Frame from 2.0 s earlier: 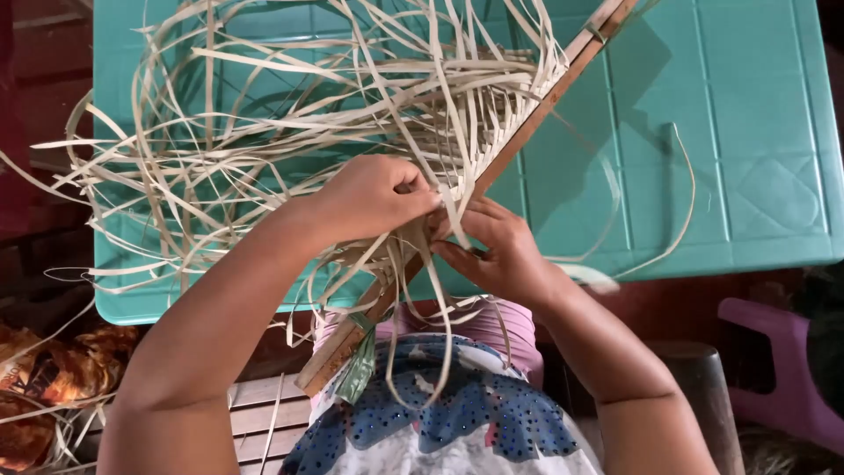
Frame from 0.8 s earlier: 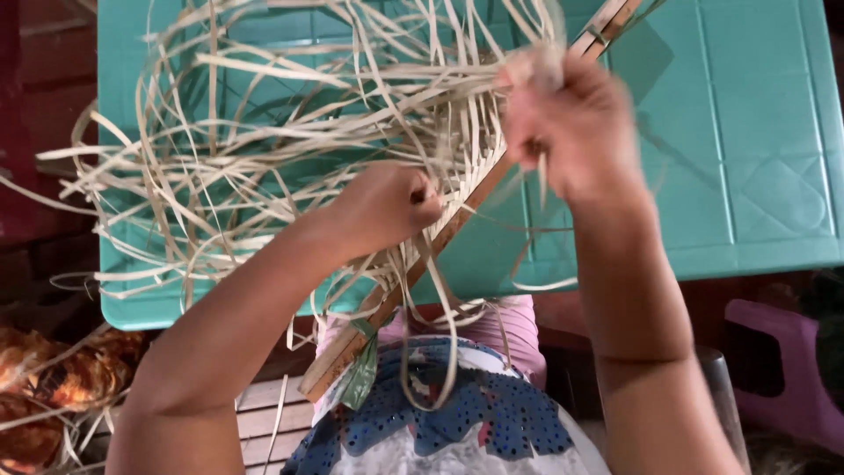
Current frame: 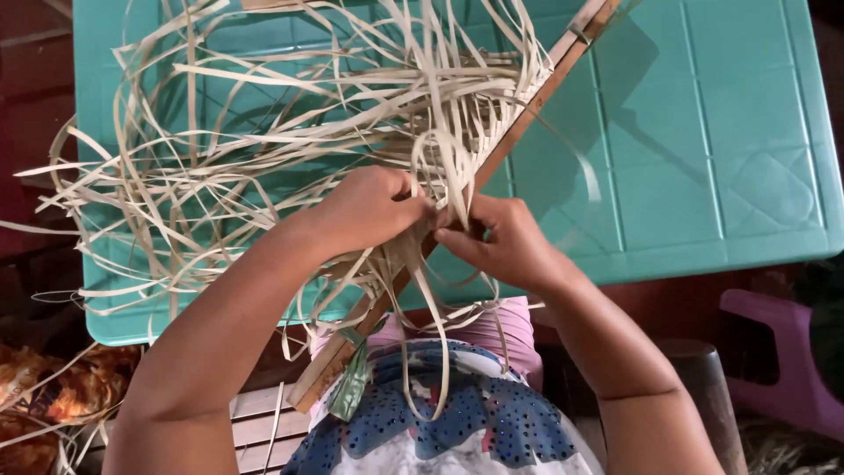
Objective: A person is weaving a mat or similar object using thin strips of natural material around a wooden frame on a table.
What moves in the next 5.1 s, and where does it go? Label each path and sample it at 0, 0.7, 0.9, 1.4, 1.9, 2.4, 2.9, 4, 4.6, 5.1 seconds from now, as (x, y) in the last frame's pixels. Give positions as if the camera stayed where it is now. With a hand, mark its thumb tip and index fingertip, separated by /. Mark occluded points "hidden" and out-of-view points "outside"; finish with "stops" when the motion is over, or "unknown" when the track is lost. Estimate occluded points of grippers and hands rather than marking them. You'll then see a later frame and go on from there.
left hand: (418, 203)/(404, 222) (431, 190)/(401, 217) (432, 187)/(399, 214) (429, 200)/(390, 209) (440, 201)/(414, 209) (433, 197)/(408, 220) (439, 188)/(411, 202) outside/(354, 30) (408, 192)/(399, 174) (419, 223)/(427, 234)
right hand: (439, 238)/(445, 233) (451, 247)/(455, 247) (453, 234)/(457, 209) (513, 58)/(523, 41) (436, 177)/(461, 200) (468, 184)/(473, 168) (490, 261)/(521, 215) (593, 226)/(584, 203) (439, 178)/(461, 181) (427, 191)/(455, 210)

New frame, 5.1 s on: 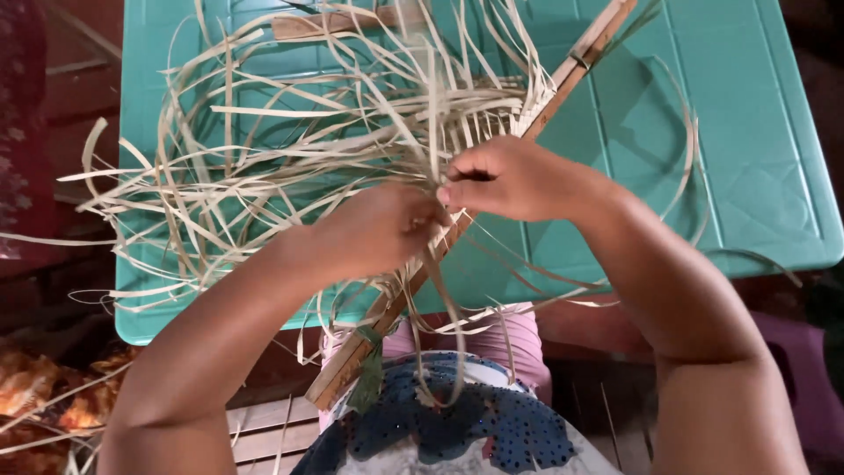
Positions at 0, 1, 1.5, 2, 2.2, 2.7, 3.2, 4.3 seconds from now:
pale strip weaving on a wooden frame: (433, 208) (449, 201) stops
left hand: (435, 222)/(441, 233) (287, 201)/(286, 180) (429, 216)/(423, 209) (425, 213)/(411, 218) (420, 210)/(409, 213) (429, 213)/(420, 215) (424, 215)/(408, 213) (413, 216)/(409, 223)
right hand: (442, 193)/(467, 212) (471, 199)/(460, 199) (433, 204)/(456, 190) (468, 136)/(478, 97) (470, 194)/(466, 187) (460, 198)/(458, 193) (428, 193)/(432, 191) (618, 178)/(616, 191)

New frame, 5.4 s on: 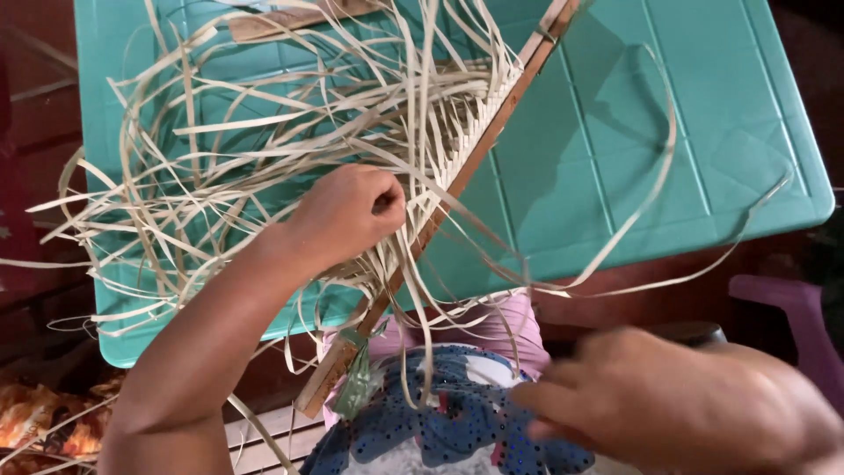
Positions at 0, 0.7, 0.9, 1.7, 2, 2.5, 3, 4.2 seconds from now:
left hand: (393, 205)/(389, 220) (399, 201)/(387, 214) (401, 202)/(384, 216) (409, 210)/(392, 213) (407, 205)/(398, 206) (407, 201)/(404, 203) (414, 188)/(391, 207) (416, 190)/(385, 206)
right hand: (538, 439)/(549, 419) (587, 206)/(591, 168) (422, 221)/(423, 214) (433, 192)/(442, 211) (422, 164)/(430, 178) (404, 177)/(436, 178) (419, 246)/(432, 242) (418, 175)/(428, 166)

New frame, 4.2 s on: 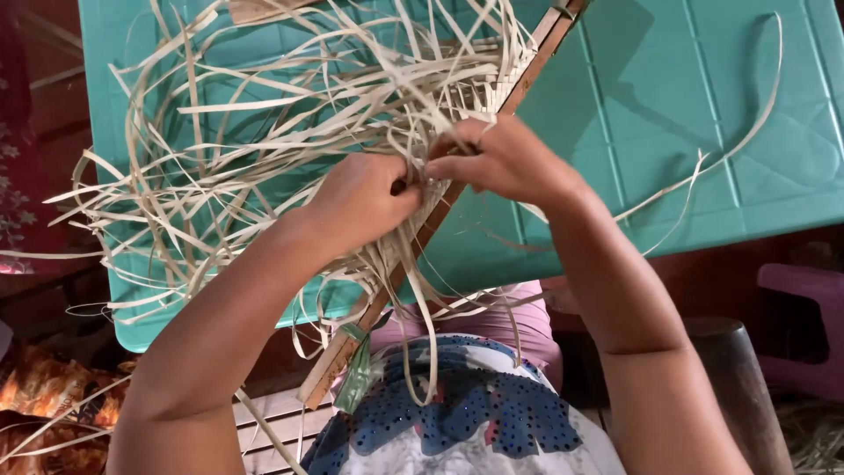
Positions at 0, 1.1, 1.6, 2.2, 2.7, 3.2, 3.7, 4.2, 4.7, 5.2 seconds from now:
left hand: (419, 183)/(386, 201) (444, 184)/(413, 196) (425, 182)/(388, 195) (430, 193)/(421, 208) (437, 176)/(393, 181) (433, 129)/(428, 147) (441, 106)/(429, 113) (428, 20)/(432, 35) (419, 154)/(402, 166) (447, 168)/(409, 198)
right hand: (420, 169)/(431, 158) (446, 204)/(470, 198) (467, 39)/(500, 32) (448, 171)/(467, 169) (636, 154)/(621, 168) (453, 255)/(468, 174) (694, 291)/(697, 224) (524, 287)/(529, 205) (502, 184)/(502, 173) (437, 146)/(431, 135)

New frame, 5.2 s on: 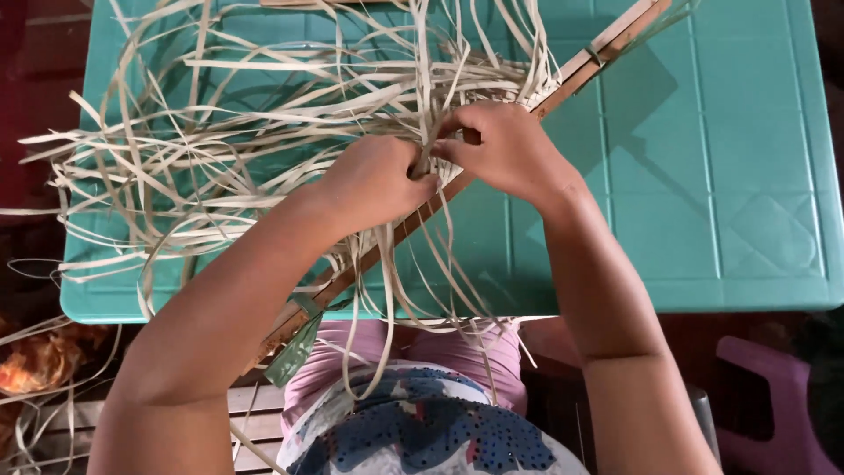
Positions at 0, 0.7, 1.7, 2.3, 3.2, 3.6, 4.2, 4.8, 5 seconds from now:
pale strip weaving on a wooden frame: (411, 198) (412, 192) (395, 181) (387, 188) (387, 170) (393, 174) (399, 173) (404, 169) (394, 159)
left hand: (443, 172)/(398, 191) (432, 178)/(398, 189) (413, 169)/(402, 165) (439, 307)/(429, 293) (400, 236)/(405, 206) (396, 226)/(405, 202) (401, 214)/(409, 197) (387, 145)/(396, 137) (392, 90)/(381, 109)
right hand: (438, 147)/(436, 136) (450, 153)/(450, 143) (441, 159)/(440, 165) (439, 169)/(457, 173) (513, 230)/(502, 204) (559, 312)/(578, 313) (537, 313)/(538, 308) (550, 240)/(552, 247) (442, 153)/(434, 149)

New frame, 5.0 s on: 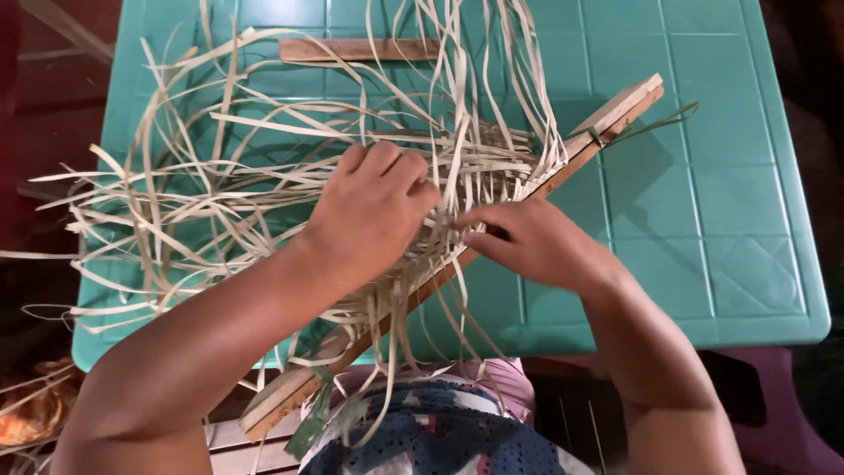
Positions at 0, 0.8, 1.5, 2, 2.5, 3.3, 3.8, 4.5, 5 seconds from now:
pale strip weaving on a wooden frame: (419, 237) (429, 242) (428, 260) (441, 272) (432, 260) (436, 248) (441, 243) (441, 245) (433, 250)
left hand: (423, 181)/(413, 198) (443, 262)/(431, 227) (448, 286)/(432, 249) (410, 248)/(433, 246) (311, 273)/(265, 295) (441, 266)/(403, 270) (423, 265)/(412, 260) (414, 264)/(415, 265) (414, 255)/(411, 263)
right hand: (463, 232)/(455, 223) (435, 208)/(449, 223) (433, 244)/(455, 251) (92, 306)/(185, 279) unknown

